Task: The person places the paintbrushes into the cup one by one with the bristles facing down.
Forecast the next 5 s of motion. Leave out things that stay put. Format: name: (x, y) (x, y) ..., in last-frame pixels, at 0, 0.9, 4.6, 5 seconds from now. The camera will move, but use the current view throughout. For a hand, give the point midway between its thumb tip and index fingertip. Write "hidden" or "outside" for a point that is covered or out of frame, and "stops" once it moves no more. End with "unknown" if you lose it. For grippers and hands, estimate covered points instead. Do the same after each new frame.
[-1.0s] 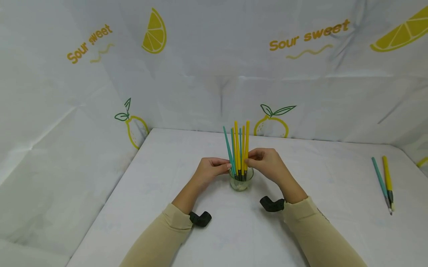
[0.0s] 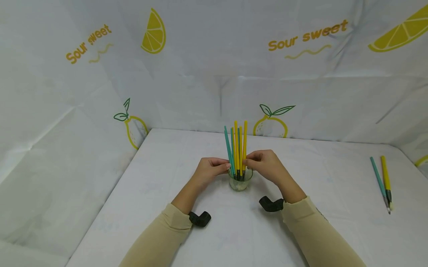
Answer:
thick yellow paintbrush: (387, 181) (387, 181) (370, 157) (342, 146)
right hand: (249, 161) (257, 159) (377, 162) (347, 149)

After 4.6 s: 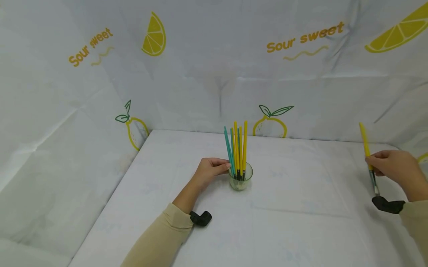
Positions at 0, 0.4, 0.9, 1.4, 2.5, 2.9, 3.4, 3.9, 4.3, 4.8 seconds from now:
thick yellow paintbrush: (368, 156) (340, 145) (300, 138) (275, 135) (250, 149) (247, 151) stops
right hand: (376, 161) (345, 149) (304, 145) (277, 142) (254, 156) (251, 161) stops

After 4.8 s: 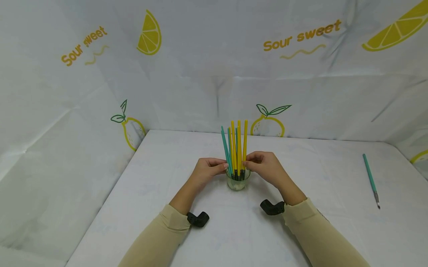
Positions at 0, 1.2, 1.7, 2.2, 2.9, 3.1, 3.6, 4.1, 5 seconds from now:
teal paintbrush: (371, 181) (371, 181) (370, 176) (360, 175) (334, 147) (323, 142) (302, 133) (274, 138) (244, 155)

